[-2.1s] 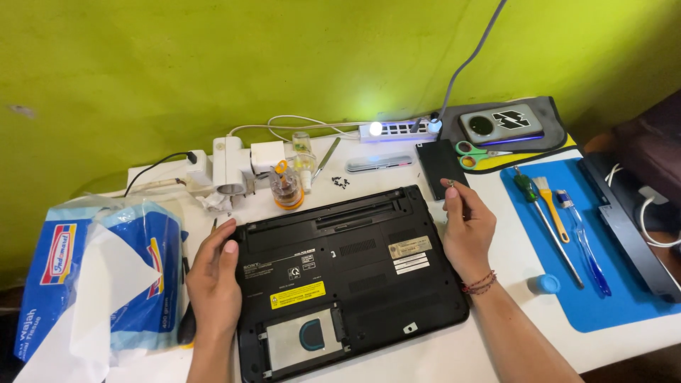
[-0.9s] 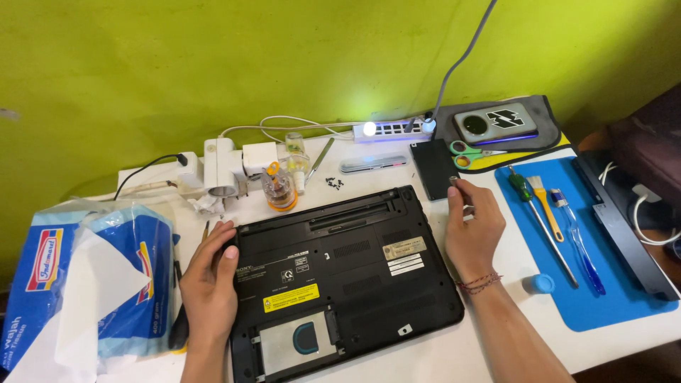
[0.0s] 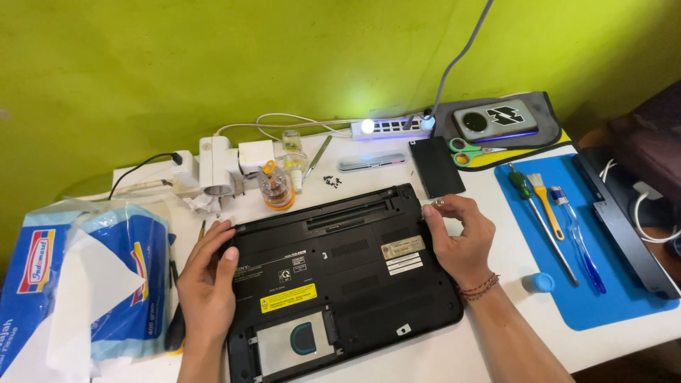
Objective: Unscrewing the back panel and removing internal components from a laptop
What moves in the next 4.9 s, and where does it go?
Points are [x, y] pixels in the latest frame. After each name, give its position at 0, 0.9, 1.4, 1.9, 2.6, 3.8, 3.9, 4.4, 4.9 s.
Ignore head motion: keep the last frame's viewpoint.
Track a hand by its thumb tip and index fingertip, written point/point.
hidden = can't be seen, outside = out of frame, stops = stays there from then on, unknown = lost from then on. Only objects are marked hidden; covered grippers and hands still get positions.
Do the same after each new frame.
small metal precision screwdriver: [438, 204] [439, 210] [455, 212] [464, 205] [471, 218] stops
left hand: [233, 249]/[234, 233] [235, 250]/[236, 234] [234, 249]/[235, 234] [234, 249]/[236, 234] [239, 251]/[237, 234] [207, 249]/[218, 232] [210, 248]/[220, 231] [246, 233]/[233, 220] [241, 226]/[243, 225]
right hand: [427, 208]/[440, 202] [441, 211]/[439, 202] [454, 207]/[460, 203] [460, 205]/[459, 198] [412, 212]/[411, 192] [401, 189]/[419, 206] [400, 188]/[419, 210] [385, 191]/[390, 185] [359, 199]/[366, 196]

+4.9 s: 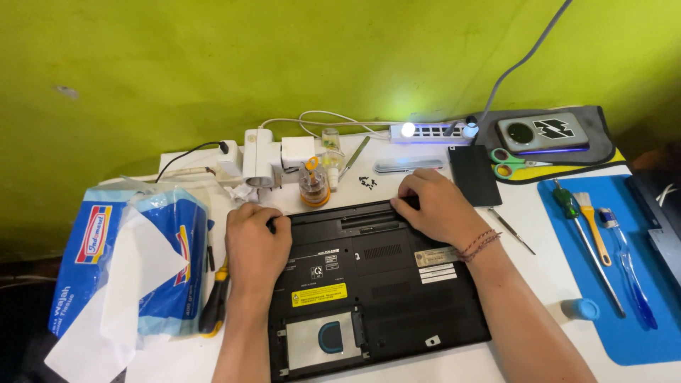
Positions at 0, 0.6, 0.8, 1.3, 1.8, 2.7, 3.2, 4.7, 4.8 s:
left hand: [276, 218]/[278, 217] [273, 215]/[277, 217] [274, 217]/[278, 216] [277, 217]/[286, 218] [273, 215]/[282, 215] [273, 215]/[279, 214] [363, 301]/[351, 276] [359, 315]/[386, 225] [360, 318]/[386, 232]
right hand: [395, 202]/[402, 199] [392, 197]/[403, 198] [392, 197]/[399, 198] [385, 198]/[386, 200] [387, 197]/[385, 200] [397, 212]/[393, 202] [435, 236]/[431, 214] [445, 222]/[444, 212] [448, 226]/[443, 211]

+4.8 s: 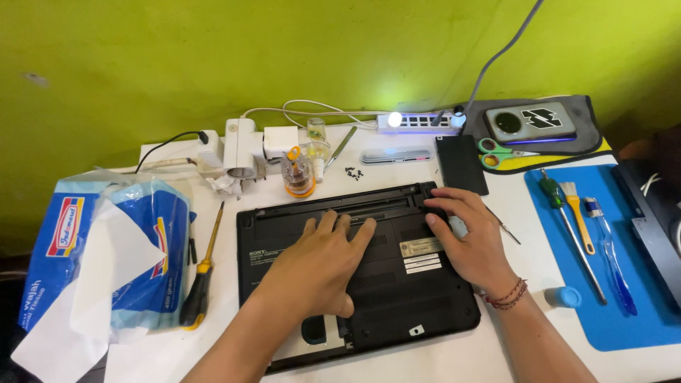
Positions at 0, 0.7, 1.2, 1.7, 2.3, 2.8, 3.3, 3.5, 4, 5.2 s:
small metal precision screwdriver: [501, 224] [501, 224] [501, 224] [501, 224] [490, 215] [309, 272] [260, 303] [258, 306] [258, 309] [235, 332]
left hand: [343, 309]/[369, 223] [283, 342]/[246, 304] [304, 369]/[242, 304] [290, 376]/[260, 359] [225, 325]/[244, 298] [231, 322]/[234, 294] [237, 326]/[240, 299] stops
right hand: [432, 217]/[426, 202] [429, 218]/[428, 196] [428, 221]/[428, 200] [444, 236]/[438, 218] [498, 218]/[499, 216] [305, 277]/[312, 232] [257, 314]/[255, 288] [256, 317]/[252, 291] [257, 319]/[254, 293] [247, 336]/[232, 329]

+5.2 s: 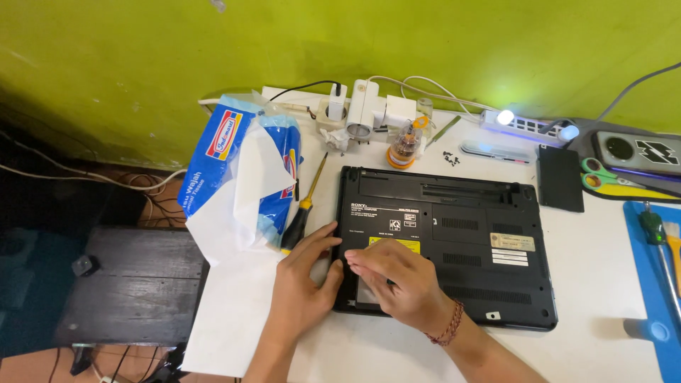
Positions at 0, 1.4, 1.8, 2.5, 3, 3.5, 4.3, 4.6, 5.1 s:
right hand: [359, 268]/[351, 257] [368, 265]/[360, 255] [369, 265]/[354, 259] [356, 270]/[355, 263] [371, 261]/[365, 254] [371, 261]/[363, 258] [370, 264]/[364, 252] [369, 262]/[364, 252] [376, 260]/[372, 256]

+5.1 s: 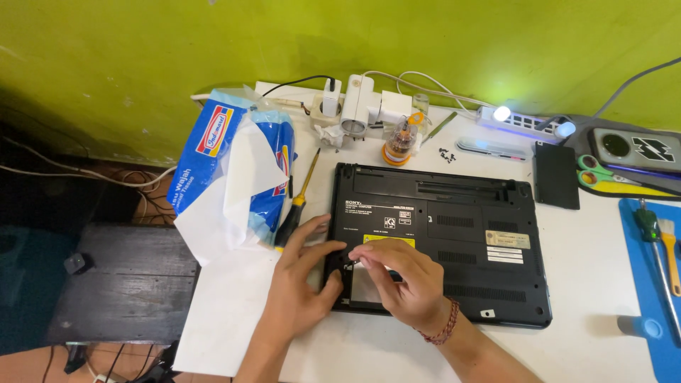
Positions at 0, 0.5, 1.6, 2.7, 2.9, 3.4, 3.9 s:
small metal precision screwdriver: [355, 260] [356, 260] [495, 191] [522, 199] [517, 204] [507, 225] [505, 223]
left hand: [332, 273]/[343, 246] [337, 276]/[348, 250] [404, 230]/[407, 222] [432, 183]/[444, 180] [389, 198]/[394, 187] [397, 316]/[387, 266] [383, 327]/[341, 270]
right hand: [369, 259]/[364, 254] [365, 256]/[362, 252] [503, 185]/[516, 175] [542, 189]/[544, 185] [529, 191]/[534, 193] [529, 203]/[526, 207] [525, 204]/[523, 206]

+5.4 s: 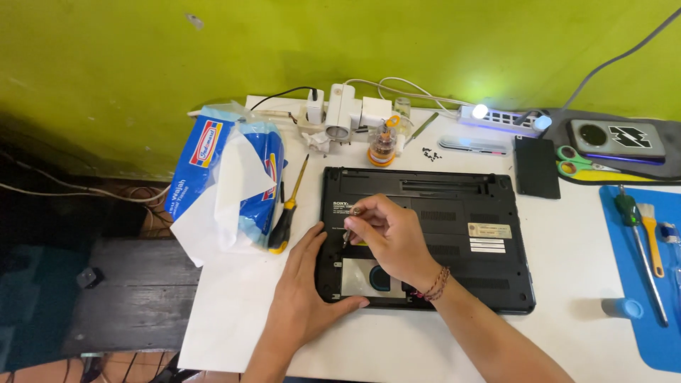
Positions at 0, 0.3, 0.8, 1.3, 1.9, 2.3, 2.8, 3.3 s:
small metal precision screwdriver: [350, 229] [346, 232] [346, 231] [348, 232] [409, 195] [433, 202] stops
left hand: [365, 302]/[323, 233] [366, 306]/[328, 237] [365, 306]/[338, 256] [364, 304]/[335, 264] [361, 300]/[333, 265] [362, 298]/[333, 268] [361, 299]/[332, 269] [355, 292]/[331, 263]
right hand: [348, 222]/[354, 219] [343, 221]/[344, 216] [343, 216]/[342, 217] [348, 219]/[347, 216] [418, 178]/[416, 176] [441, 185]/[439, 181] [442, 188]/[438, 185] [439, 188]/[434, 185]

